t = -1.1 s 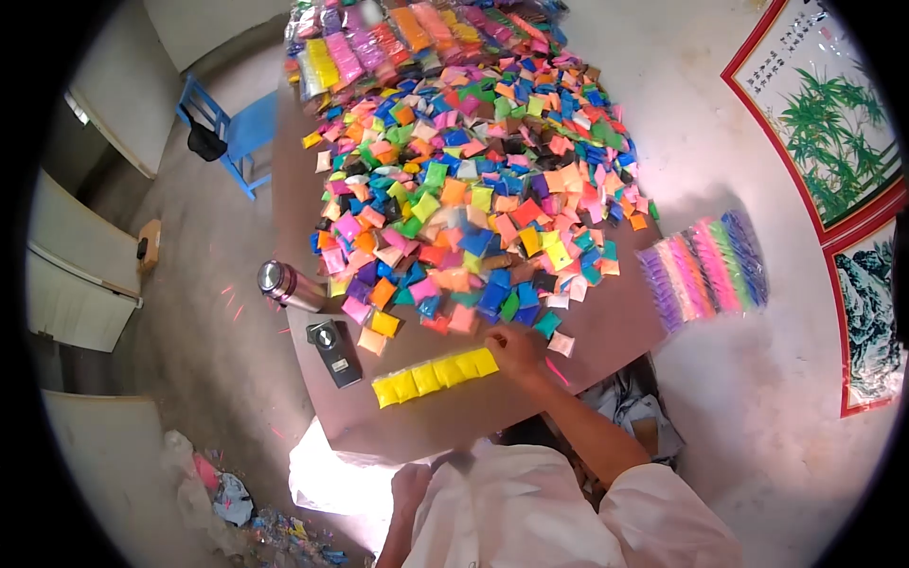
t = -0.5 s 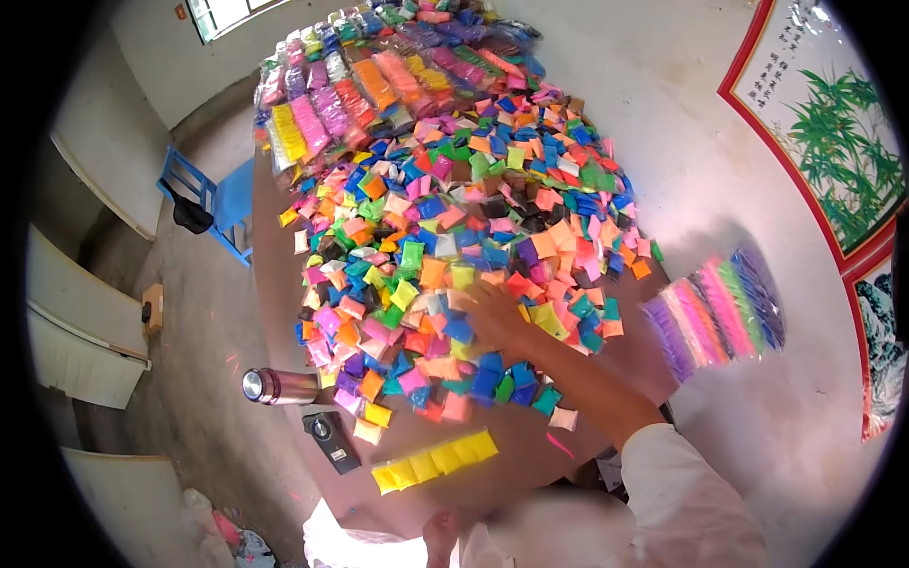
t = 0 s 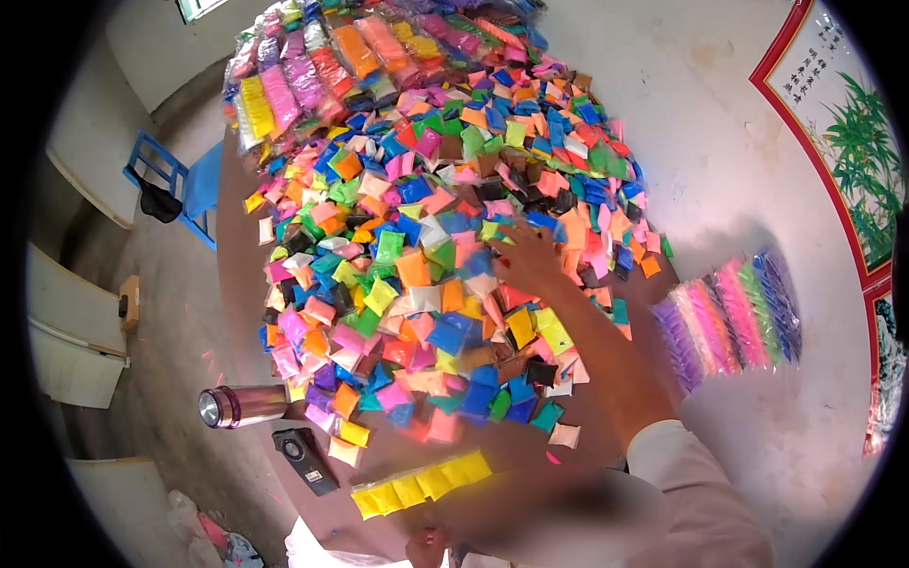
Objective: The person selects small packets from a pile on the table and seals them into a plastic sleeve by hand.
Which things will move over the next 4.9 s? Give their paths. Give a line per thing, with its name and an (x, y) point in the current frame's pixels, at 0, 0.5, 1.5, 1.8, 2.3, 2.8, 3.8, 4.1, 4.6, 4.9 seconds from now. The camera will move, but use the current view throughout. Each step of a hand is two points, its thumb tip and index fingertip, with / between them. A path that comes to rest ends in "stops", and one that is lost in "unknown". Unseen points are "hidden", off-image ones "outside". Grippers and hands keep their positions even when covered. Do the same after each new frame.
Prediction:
right hand: (498, 266)/(491, 239) (532, 280)/(531, 257) (345, 260)/(345, 237) (371, 318)/(372, 293) (426, 277)/(424, 260) (510, 278)/(500, 264) (409, 331)/(406, 312) (430, 298)/(426, 276) (465, 261)/(469, 259) (460, 238)/(451, 224)

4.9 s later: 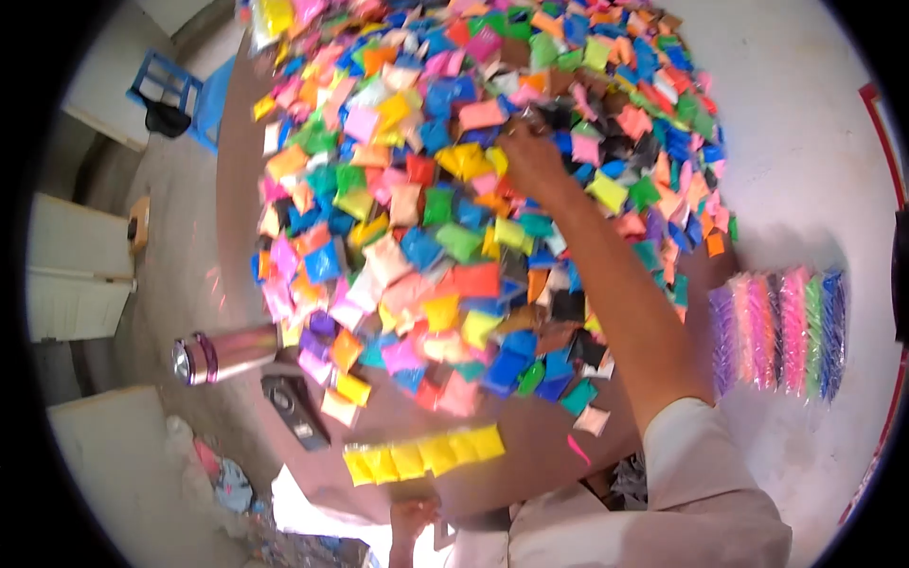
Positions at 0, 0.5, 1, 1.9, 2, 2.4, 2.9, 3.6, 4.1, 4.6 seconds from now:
small yellow packet: (496, 160) (537, 349) (500, 564) outside outside outside outside outside outside outside
left hand: (435, 501)/(435, 507) (436, 501)/(435, 507) outside/(485, 554) (599, 559)/(593, 556) (596, 558)/(588, 555) outside/(574, 562) outside outside outside/(591, 567) outside/(598, 561)
right hand: (514, 165)/(504, 145) (535, 349)/(533, 343) (517, 550)/(507, 541) (606, 548)/(599, 543) (609, 554)/(603, 550) (590, 565)/(584, 560) outside outside (609, 565)/(600, 555) (611, 558)/(604, 556)

